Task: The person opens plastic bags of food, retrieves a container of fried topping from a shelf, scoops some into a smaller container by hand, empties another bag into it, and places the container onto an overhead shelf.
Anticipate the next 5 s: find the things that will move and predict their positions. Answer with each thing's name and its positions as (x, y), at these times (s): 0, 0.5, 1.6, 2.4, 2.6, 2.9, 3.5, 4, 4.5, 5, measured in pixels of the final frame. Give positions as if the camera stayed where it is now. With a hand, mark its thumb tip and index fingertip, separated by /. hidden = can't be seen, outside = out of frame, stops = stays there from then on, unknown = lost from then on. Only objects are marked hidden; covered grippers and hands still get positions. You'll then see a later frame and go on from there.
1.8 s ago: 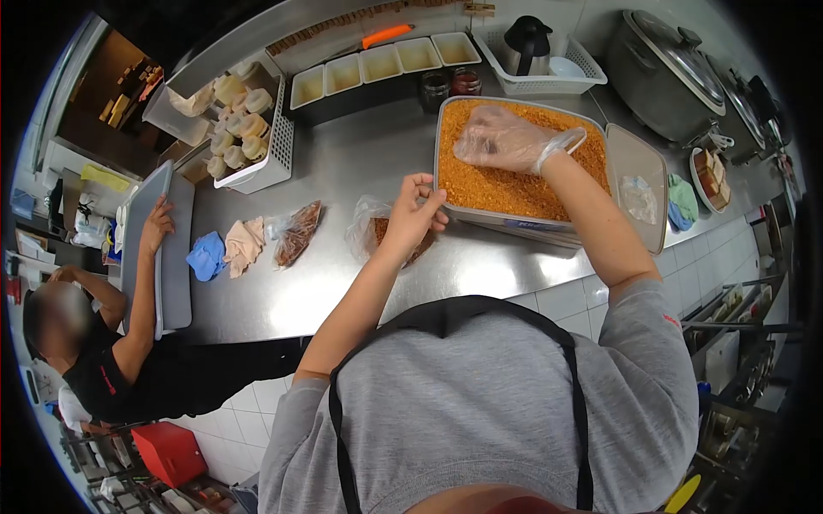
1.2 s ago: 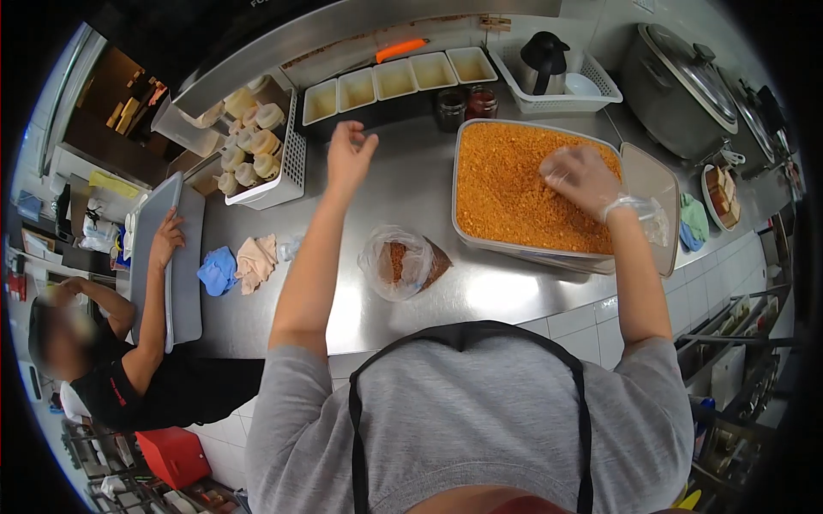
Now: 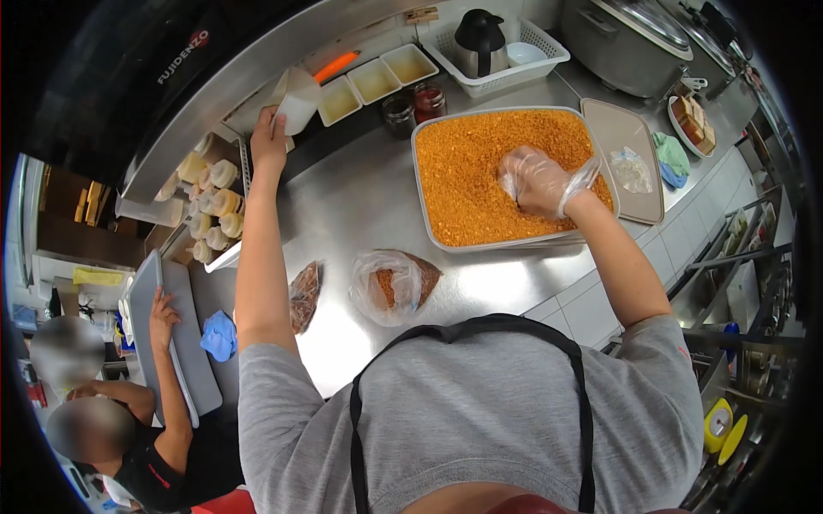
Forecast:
small white rectangular container: (296, 99) (380, 174) (518, 168) (475, 144) (468, 148) (469, 154) (498, 174) (439, 140) (343, 194) (341, 203)
clear plastic bag: (545, 182) (559, 153) (543, 115) (560, 180) (565, 169) (572, 158) (532, 112) (563, 88) (538, 173) (557, 172)
left hand: (284, 114)/(285, 110) (350, 235)/(345, 227) (481, 180)/(488, 170) (429, 185)/(438, 176) (426, 186)/(434, 173) (431, 194)/(439, 182) (466, 197)/(473, 184) (404, 191)/(410, 177) (343, 228)/(342, 219) (545, 184)/(558, 165)
right hand: (521, 188)/(509, 177) (535, 164)/(523, 151) (545, 174)/(507, 150) (550, 202)/(534, 190) (551, 188)/(544, 184) (565, 177)/(552, 177) (520, 149)/(502, 137) (538, 121)/(527, 112) (520, 202)/(510, 174) (522, 189)/(516, 175)

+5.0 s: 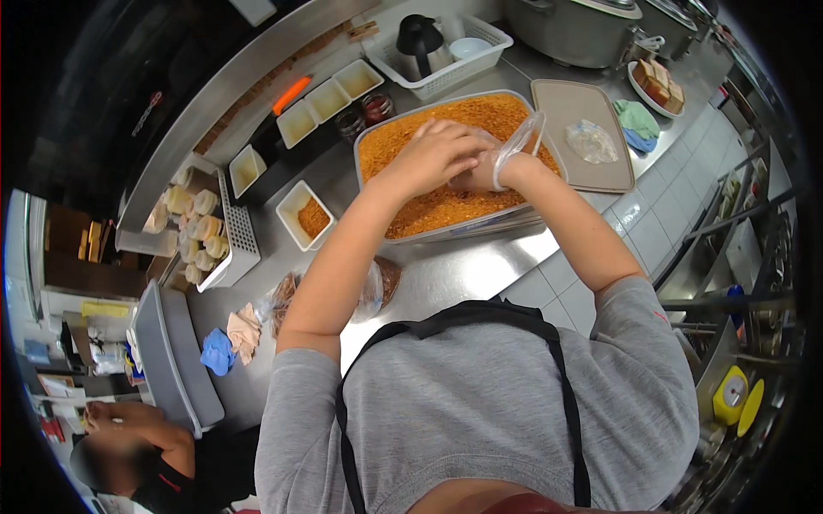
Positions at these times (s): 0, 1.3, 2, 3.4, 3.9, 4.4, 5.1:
crumpled soiled clear plastic: (592, 141) (592, 139) (578, 80) outside outside outside hidden
clear plastic bag: (502, 154) (488, 157) (478, 157) stops
left hand: (470, 164)/(481, 143) (466, 148)/(479, 123) (317, 367)/(311, 360) outside outside outside outside
right hand: (456, 174)/(451, 163) (606, 145)/(613, 143) (606, 79)/(611, 78) outside outside outside outside

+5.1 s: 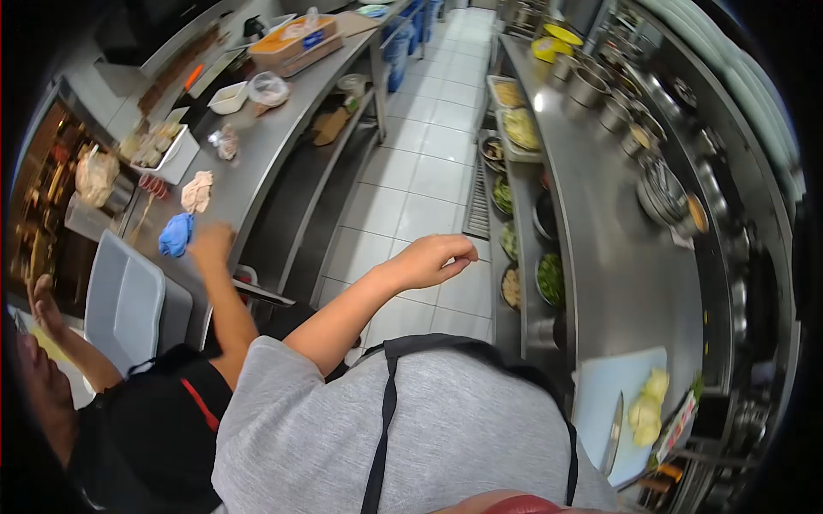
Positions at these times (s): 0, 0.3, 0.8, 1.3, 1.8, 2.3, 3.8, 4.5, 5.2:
large clear tub of orange crumbs: (294, 41) (294, 41) (294, 41) (294, 41) (294, 41) (294, 41) (294, 41) (294, 43) (344, 17)
beige plastic lid: (356, 22) (356, 22) (356, 22) (356, 22) (344, 23) (301, 1) (297, 44) (292, 40) (343, 11)
left hand: (466, 262)/(468, 259) (378, 162)/(379, 159) (287, 105)/(287, 104) (249, 90)/(249, 90) (269, 33)/(269, 34) (244, 8)/(250, 15) (271, 33)/(256, 33) (263, 48)/(256, 61) (312, 0)/(310, 9)
right hand: (518, 378)/(517, 384) (498, 307)/(502, 313) (417, 102)/(420, 104) (378, 32)/(390, 34) (366, 22)/(374, 22) outside (291, 21)/(293, 17) (319, 15)/(320, 20) (377, 4)/(375, 6)

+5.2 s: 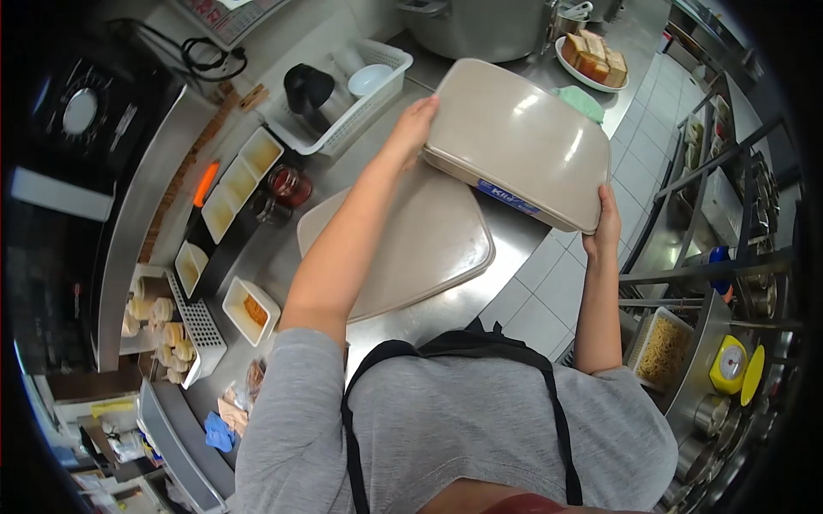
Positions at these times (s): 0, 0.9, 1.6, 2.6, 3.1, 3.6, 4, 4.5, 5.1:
small white rectangular container: (251, 311) (251, 311) (251, 311) (251, 311) (251, 311) (251, 311) (242, 322) (257, 333) (257, 333)
large clear tub of orange crumbs: (514, 157) (494, 136) stops
beige plastic lid: (518, 141) (501, 129) (501, 129) (501, 129) (501, 129) hidden hidden hidden hidden
beige plastic lid: (401, 242) (392, 257) (374, 256) (452, 83) (462, 156) stops
open clear bag of brown topping: (313, 363) (313, 363) (313, 363) (313, 363) (313, 363) (313, 363) (313, 363) (313, 363) (297, 377)
left hand: (438, 95)/(435, 101) (329, 234)/(313, 227) (264, 250)/(309, 238) (206, 365)/(216, 347) (254, 405)/(252, 392) (264, 435)/(247, 432) (251, 422)/(238, 416) (249, 397)/(228, 395) (269, 392)/(269, 384)
right hand: (601, 183)/(593, 170) (409, 160)/(419, 159) (370, 150)/(402, 146) (543, 71)/(565, 93) (485, 216)/(499, 216) (301, 435)/(302, 428) (254, 308)/(254, 291) (259, 296)/(252, 284) (310, 405)/(262, 378)

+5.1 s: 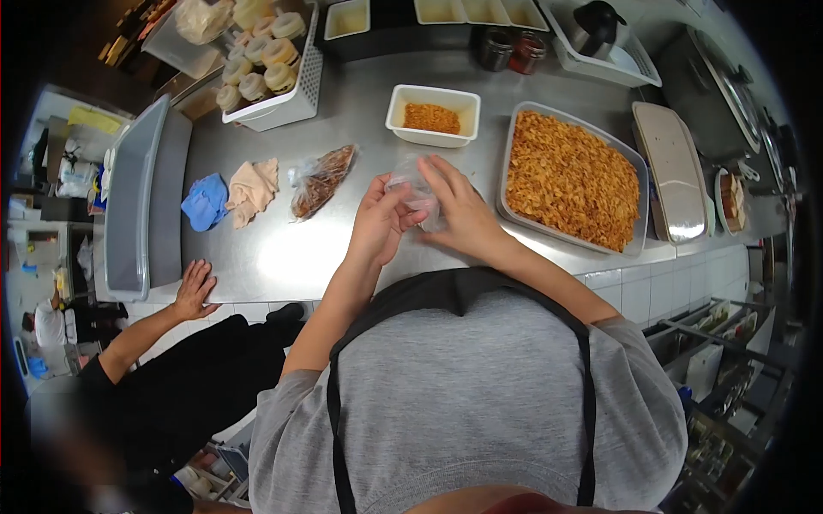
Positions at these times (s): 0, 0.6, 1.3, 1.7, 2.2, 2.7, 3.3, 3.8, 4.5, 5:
open clear bag of brown topping: (417, 195) (395, 212) (411, 87) (440, 92) (436, 86) (433, 87) (436, 89) (435, 88) (437, 96) (427, 92)
left hand: (403, 184)/(402, 176) (359, 211)/(420, 194) (397, 76)/(396, 45) (436, 80)/(426, 54) (392, 63)/(387, 57) (362, 50)/(359, 43) (382, 61)/(378, 60) (375, 48)/(373, 45) (420, 87)/(414, 78) (387, 79)/(380, 80)
right hand: (428, 234)/(420, 161) (434, 192)/(410, 191) (456, 122)/(447, 99) (481, 69)/(485, 68) (497, 65)/(502, 59) (520, 62)/(523, 58) (511, 65)/(515, 57) (505, 58)/(509, 56) (420, 80)/(423, 68) (426, 73)/(435, 72)

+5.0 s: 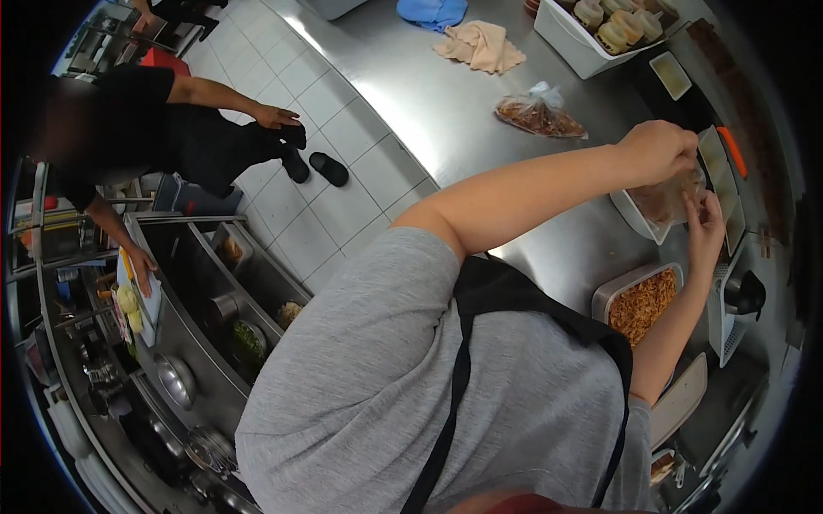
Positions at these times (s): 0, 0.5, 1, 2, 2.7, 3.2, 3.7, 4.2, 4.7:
open clear bag of brown topping: (671, 193) (675, 200) (679, 194) (660, 191) (637, 210) (642, 198) (640, 201) (647, 199) (635, 199)
left hand: (688, 168)/(684, 159) (702, 180)/(700, 170) (673, 184)/(678, 169) (639, 170)/(645, 166) (611, 186)/(609, 178) (608, 197)/(610, 172) (614, 186)/(612, 178) (621, 190)/(615, 181) (627, 198)/(627, 189)
right hand: (694, 193)/(696, 199) (690, 194)/(689, 192) (686, 197)/(700, 180) (662, 217)/(668, 200) (637, 229)/(645, 215) (636, 198)/(643, 186) (641, 202)/(646, 195) (643, 224)/(647, 215) (628, 220)/(639, 198)

